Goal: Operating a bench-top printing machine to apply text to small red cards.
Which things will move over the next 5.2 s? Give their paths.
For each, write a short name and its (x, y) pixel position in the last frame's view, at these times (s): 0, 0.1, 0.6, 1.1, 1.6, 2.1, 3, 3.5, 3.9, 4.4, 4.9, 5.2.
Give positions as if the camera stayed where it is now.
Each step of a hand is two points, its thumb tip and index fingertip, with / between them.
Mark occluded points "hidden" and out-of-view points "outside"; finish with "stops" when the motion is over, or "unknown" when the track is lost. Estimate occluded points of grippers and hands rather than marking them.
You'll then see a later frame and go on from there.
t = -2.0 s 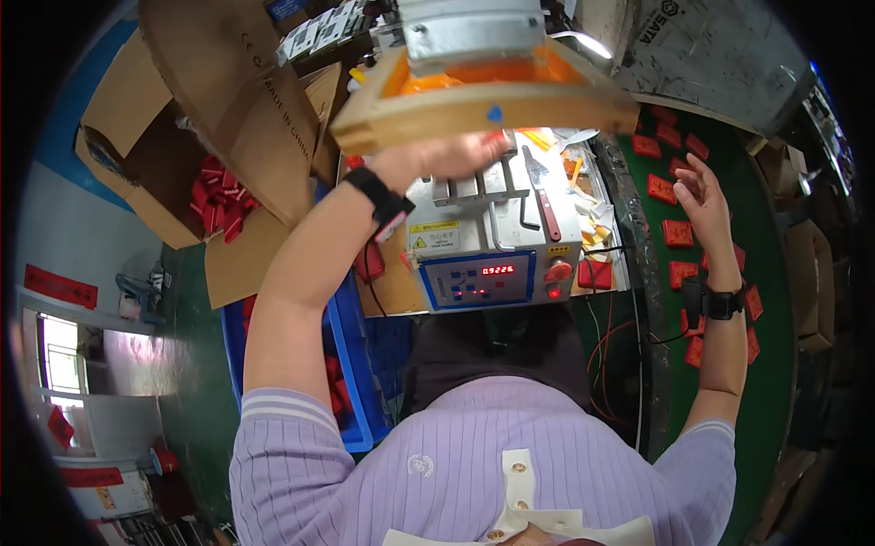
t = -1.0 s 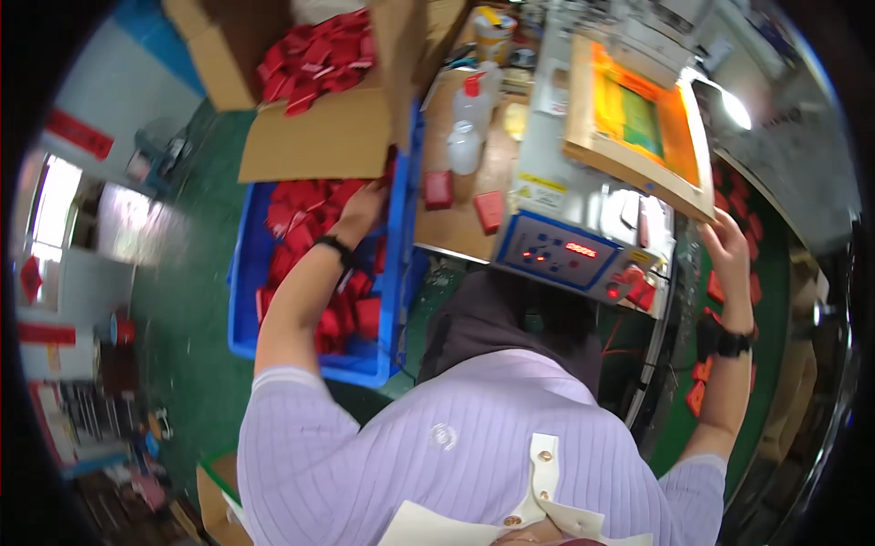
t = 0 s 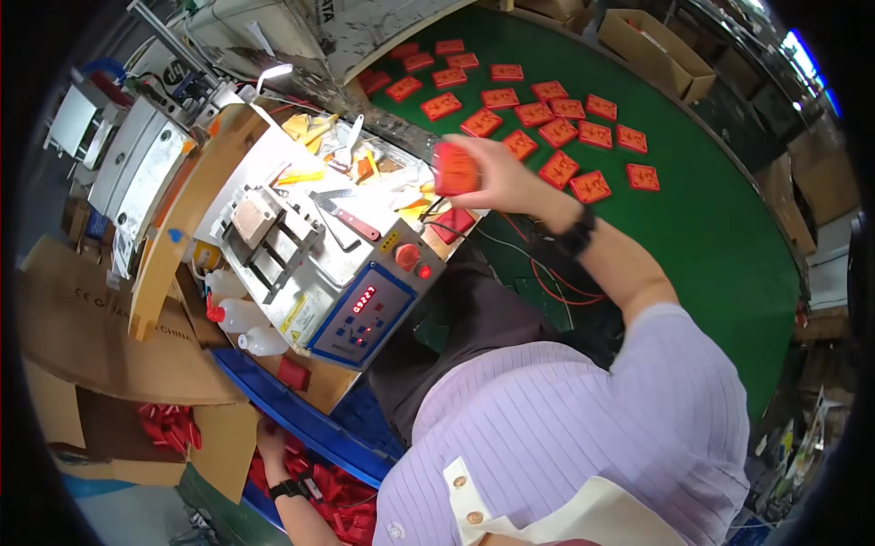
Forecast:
small red card: (455, 168) (534, 172) (564, 187) (594, 203) stops
small red card: hidden hidden (240, 326) (271, 212) hidden hidden (258, 212) (326, 141) (344, 171) (368, 270) (527, 176) (666, 207)
small red card: hidden hidden hidden hidden hidden hidden (231, 395) (257, 222) (251, 216) stops
left hand: (282, 421)/(272, 410) (268, 427)/(259, 419) (211, 312)/(217, 291) (262, 202)/(254, 194) (244, 400)/(265, 407) (299, 412)/(291, 411) (206, 394)/(205, 379) (243, 201)/(235, 193) (296, 244)/(287, 214) (254, 389)/(274, 399) (241, 432)/(238, 428) (298, 430)/(293, 426)
right hand: (462, 202)/(456, 137) (532, 199)/(542, 146) (540, 183)/(544, 153) (468, 170)/(467, 161) (474, 163)/(471, 156) (469, 159)/(466, 154) (281, 222)/(242, 191) (350, 166)/(323, 113) (375, 206)/(339, 128) (404, 322)/(354, 211) (538, 192)/(548, 142) (659, 197)/(688, 192)

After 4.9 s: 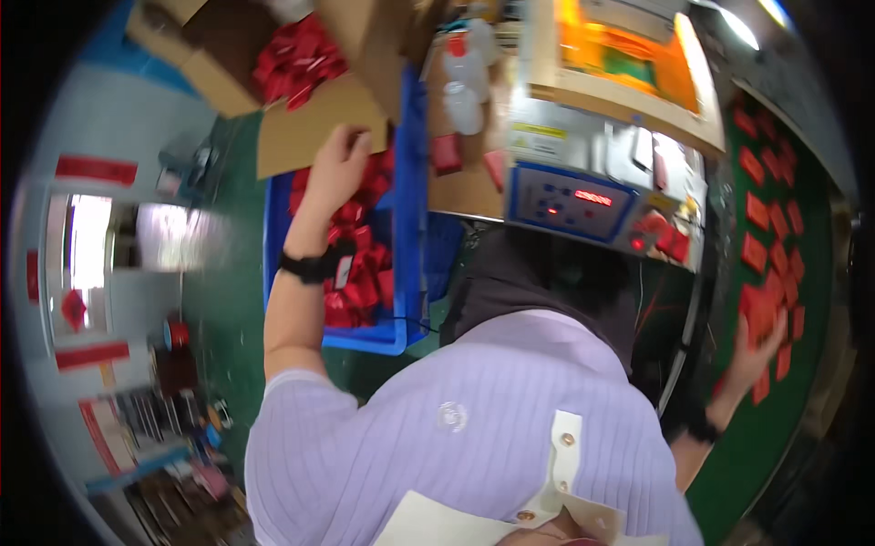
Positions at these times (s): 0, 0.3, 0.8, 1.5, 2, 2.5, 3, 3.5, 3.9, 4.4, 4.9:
small red card: (759, 311) (738, 435) stops
small red card: (624, 46) (624, 46) (624, 46) (716, 131) (762, 411) (758, 420) stops
small red card: hidden hidden hidden hidden hidden (352, 165) (550, 59) (605, 50) (610, 59) hidden hidden
left hand: (366, 140)/(366, 134) (394, 190)/(392, 182) (418, 198)/(419, 190) (397, 177)/(396, 162) (406, 177)/(414, 166) (346, 160)/(345, 147) (533, 41)/(529, 40) (620, 59)/(605, 37) (649, 60)/(618, 33) (437, 145)/(446, 185) (340, 256)/(326, 230)
right hand: (746, 324)/(781, 315) (745, 424)/(751, 449) (728, 177)/(746, 141) (690, 160)/(725, 107) (757, 396)/(771, 418) (737, 231)/(748, 222) (726, 209)/(724, 205) (724, 212)/(723, 207) (724, 212)/(722, 207) (728, 212)/(727, 205) (734, 210)/(732, 205)

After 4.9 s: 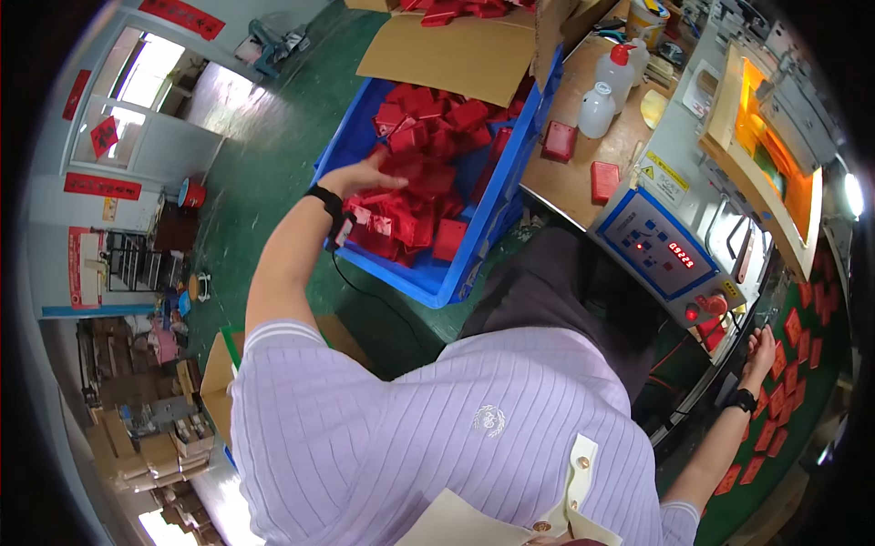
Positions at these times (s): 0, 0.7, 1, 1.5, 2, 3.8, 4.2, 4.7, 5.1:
small red card: hidden (755, 143) (756, 150) (766, 319) (756, 394) hidden hidden (773, 393) (773, 393)
small red card: hidden (441, 86) (573, 55) (668, 106) (721, 119) hidden (775, 156) (795, 310) (753, 414)
left hand: (411, 182)/(404, 150) (460, 103)/(445, 92) (569, 59)/(551, 21) (657, 59)/(665, 54) (716, 74)/(718, 71) (444, 177)/(471, 149) (440, 174)/(465, 141) (435, 135)/(444, 114) (609, 63)/(612, 56)
right hand: (767, 334)/(766, 328) (800, 274)/(803, 261) (767, 191)/(783, 146) (757, 330)/(784, 328) (744, 394)/(760, 409) (784, 321)/(786, 312) (766, 192)/(788, 150) (764, 311)/(805, 294) (745, 389)/(766, 402)

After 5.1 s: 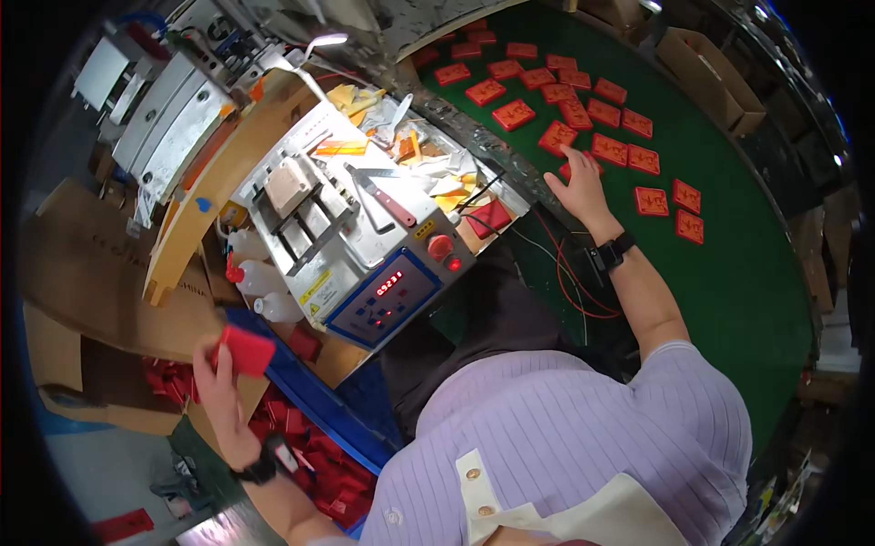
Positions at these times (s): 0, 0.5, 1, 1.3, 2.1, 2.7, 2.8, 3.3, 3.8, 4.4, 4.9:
small red card: (243, 351) (287, 192) hidden hidden hidden (271, 185) (293, 161) (464, 156) (600, 195) (572, 156) hidden
small red card: hidden hidden hidden hidden hidden (246, 279) (259, 234) (305, 175) hidden hidden (294, 177)
left hand: (220, 347)/(217, 335) (278, 171)/(274, 162) (351, 306)/(359, 286) (220, 397)/(240, 397) (292, 416)/(279, 407) (223, 274)/(225, 251) (236, 226)/(238, 208) (302, 190)/(301, 164) (224, 393)/(240, 357) (279, 384)/(266, 389) (251, 397)/(246, 393)
right hand: (552, 177)/(569, 146) (536, 183)/(533, 174) (536, 180)/(534, 172) (542, 164)/(539, 155) (421, 143)/(414, 136) (314, 184)/(287, 149) (334, 166)/(308, 126) (481, 191)/(469, 132) (591, 203)/(608, 173) (574, 149)/(583, 122) (366, 160)/(344, 121)

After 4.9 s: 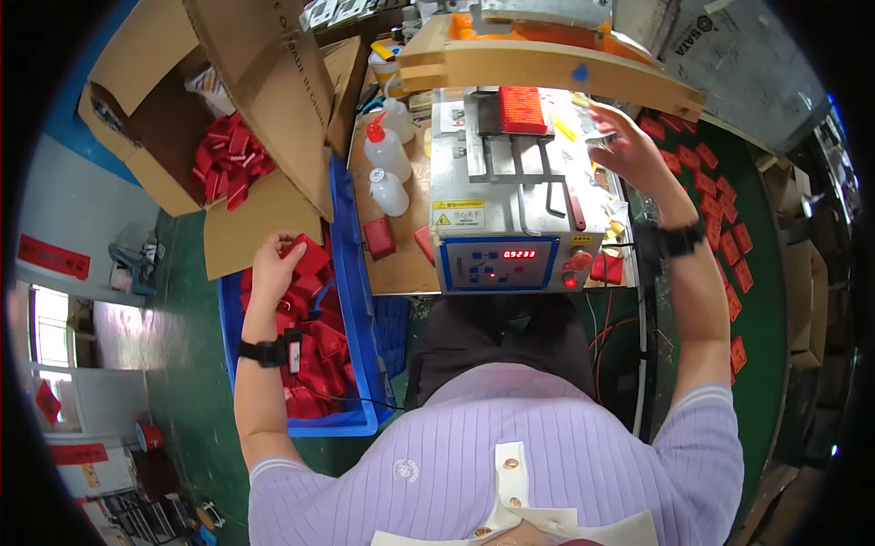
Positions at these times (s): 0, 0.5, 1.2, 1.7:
small red card: (522, 109) (558, 108) (663, 240) (693, 349)
small red card: (306, 255) (482, 128) hidden hidden
left hand: (300, 247)/(296, 239) (475, 93)/(481, 86) (537, 218)/(553, 204) (298, 217)/(304, 207)
right hand: (593, 153)/(596, 110) (567, 129)/(570, 88) (653, 269)/(679, 228) (694, 342)/(719, 334)

